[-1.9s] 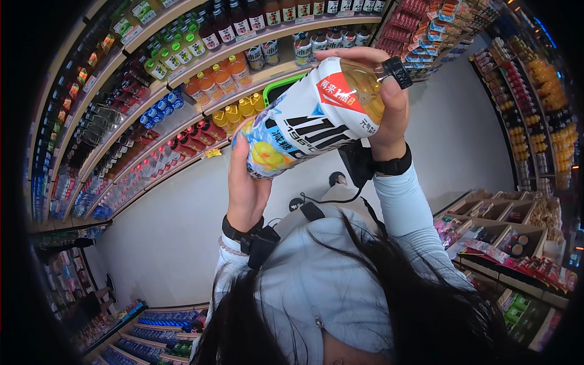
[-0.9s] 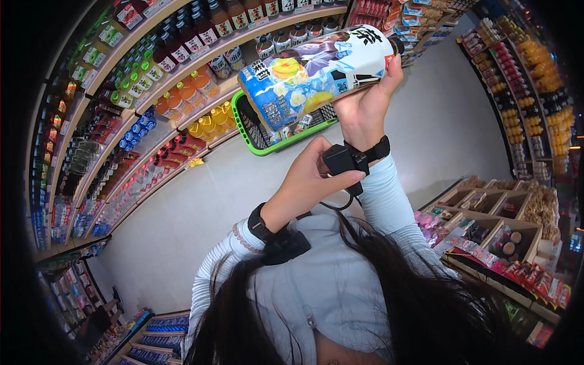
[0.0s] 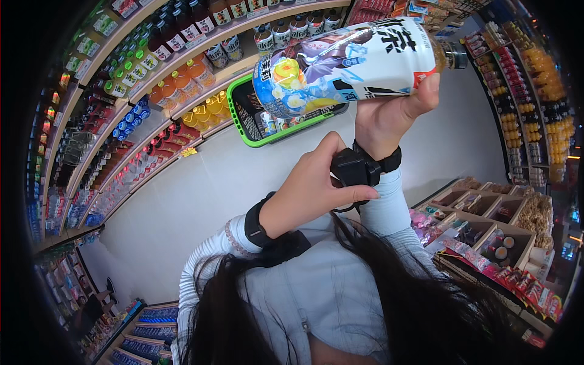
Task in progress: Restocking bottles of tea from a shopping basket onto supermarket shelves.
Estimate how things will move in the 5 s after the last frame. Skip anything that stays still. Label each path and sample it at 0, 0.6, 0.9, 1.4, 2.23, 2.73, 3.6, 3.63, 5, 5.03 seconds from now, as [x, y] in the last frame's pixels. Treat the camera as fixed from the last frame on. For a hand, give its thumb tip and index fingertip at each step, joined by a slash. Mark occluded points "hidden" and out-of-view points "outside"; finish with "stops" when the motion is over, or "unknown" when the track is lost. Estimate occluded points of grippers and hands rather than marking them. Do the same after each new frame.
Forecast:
blue-label iced tea bottle: [351, 66] [335, 72] [328, 74] [267, 148] [216, 151] [200, 145] [229, 131] [231, 129] [312, 106] [312, 104]
left hand: [371, 194]/[342, 163] [362, 208]/[357, 175] [260, 111]/[270, 107] [238, 133]/[261, 124] [186, 159]/[207, 134] [172, 155]/[192, 130] [198, 134]/[219, 114] [200, 133]/[222, 114] [258, 97]/[278, 92] [259, 97]/[279, 91]

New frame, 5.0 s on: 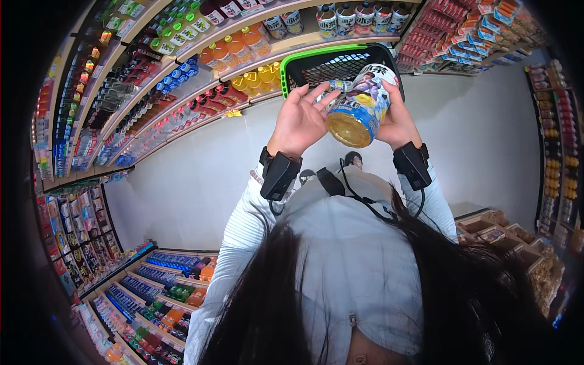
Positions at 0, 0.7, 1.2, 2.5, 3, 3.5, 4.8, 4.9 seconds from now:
blue-label iced tea bottle: [363, 103] [356, 95] [374, 90] [366, 96] [386, 97] [355, 90] [289, 50] [287, 48]
left hand: [308, 85]/[331, 82] [395, 154]/[420, 140] [408, 155]/[425, 142] unknown
right hand: [384, 79]/[362, 78] [379, 91]/[365, 85] [388, 95]/[374, 87] [377, 112]/[371, 99] [380, 86]/[371, 79] [352, 89]/[359, 67] [285, 63]/[295, 44] [282, 60]/[291, 42]

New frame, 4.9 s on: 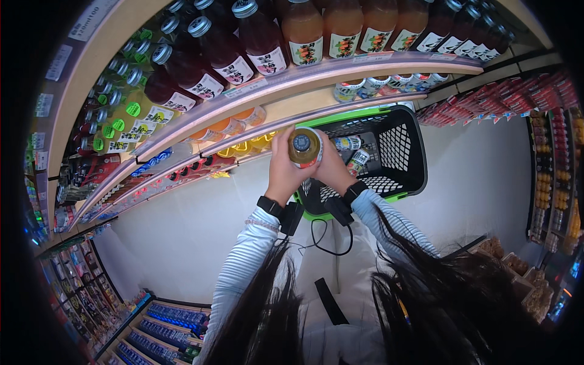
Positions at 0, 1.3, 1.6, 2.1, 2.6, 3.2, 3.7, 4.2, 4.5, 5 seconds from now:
blue-label iced tea bottle: [305, 148] [282, 108] [282, 106] [279, 103] stops
green-label grapefruit tea bottle: [358, 162] [358, 162] [358, 162] [358, 162] [358, 162] [358, 159] [366, 159] [387, 206] [358, 261] outside
left hand: [313, 162]/[290, 126] [291, 106]/[281, 97] [291, 109]/[279, 97] [319, 173]/[310, 162] [316, 149]/[316, 149] [328, 159]/[327, 159] [331, 160]/[329, 158] [338, 193]/[345, 186] [327, 229]/[312, 202] [363, 313]/[361, 299]
right hand: [296, 163]/[307, 131] [280, 113]/[281, 97] [283, 113]/[285, 96] [357, 162]/[357, 165] [358, 161]/[358, 164] [353, 159]/[355, 161] [365, 159]/[363, 163] [379, 194]/[374, 184] [368, 209]/[357, 199] [422, 235]/[398, 230]

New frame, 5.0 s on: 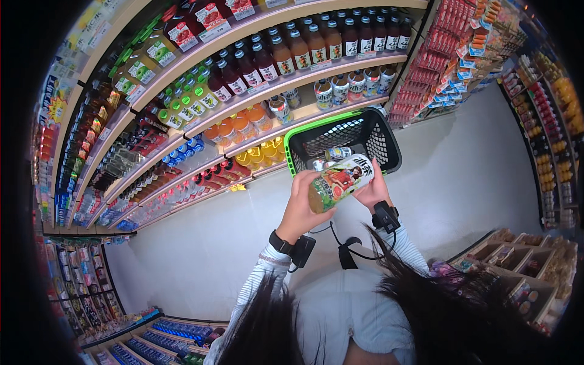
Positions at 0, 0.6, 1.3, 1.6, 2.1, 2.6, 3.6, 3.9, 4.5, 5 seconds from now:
green-label grapefruit tea bottle: [342, 182] [392, 250] [424, 277] [438, 288] [454, 306] [459, 324] [467, 316] [467, 313] [432, 271] [370, 204]
left hand: [332, 207]/[319, 172] [368, 249]/[337, 208] [377, 265]/[346, 231] [380, 265]/[346, 237] [386, 271]/[352, 242] [386, 278]/[351, 248] [349, 280]/[392, 253] [344, 264]/[398, 258] [372, 248]/[380, 242] [334, 206]/[347, 209]
right hand: [373, 157]/[353, 154] [416, 185]/[397, 181] [451, 187]/[429, 171] [472, 200]/[448, 172] [494, 236]/[474, 190] [498, 264]/[486, 217] [499, 264]/[488, 199] [500, 262]/[487, 201] [458, 215]/[435, 192] [413, 180]/[395, 171]

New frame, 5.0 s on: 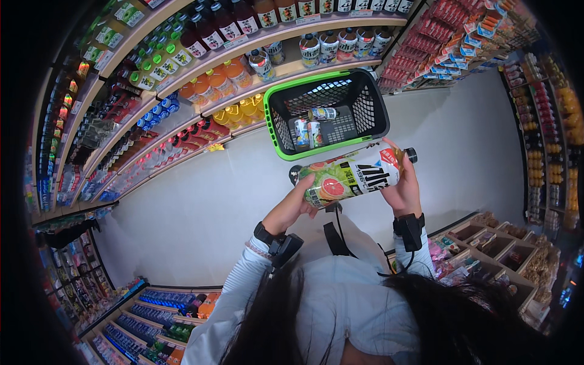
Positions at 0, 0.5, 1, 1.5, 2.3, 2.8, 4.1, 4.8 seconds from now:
green-label grapefruit tea bottle: [352, 176] [289, 119] [291, 112] [291, 90] [281, 57] [278, 60] [277, 54] [285, 53]
left hand: [311, 172]/[327, 175] [257, 123]/[277, 127] [269, 115]/[284, 121] [279, 97]/[280, 102] [288, 69]/[282, 66] [285, 67]/[282, 66] [268, 74]/[257, 71] [288, 70]/[286, 68]
right hand: [404, 151]/[385, 138] [331, 106]/[322, 96] [324, 108]/[323, 102] [311, 87]/[317, 85] [277, 59]/[284, 51] [274, 56]/[280, 50] [267, 63]/[287, 55] [275, 61]/[293, 55]

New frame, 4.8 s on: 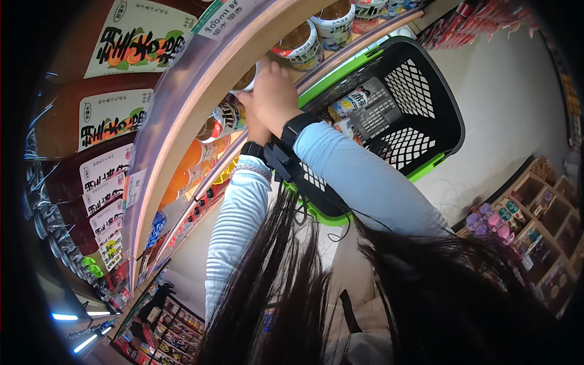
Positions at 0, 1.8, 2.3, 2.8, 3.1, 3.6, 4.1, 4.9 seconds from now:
green-label grapefruit tea bottle: [246, 82] [293, 45] stops
green-label grapefruit tea bottle: [347, 130] [347, 130] [347, 130] [347, 130] [347, 130] [344, 130] [345, 133] [362, 177]
left hand: [271, 88]/[265, 81] [267, 88]/[269, 88] [364, 180]/[363, 182] [326, 151]/[327, 154] [325, 152]/[323, 150] [343, 150]/[339, 150] [338, 147]/[335, 147] [374, 212]/[363, 183]
right hand: [239, 95]/[264, 62] [330, 108]/[323, 103] [385, 172]/[387, 164] [385, 153]/[387, 145] [360, 131]/[361, 135] [338, 135]/[353, 126] [342, 140]/[353, 132] [371, 187]/[368, 162]

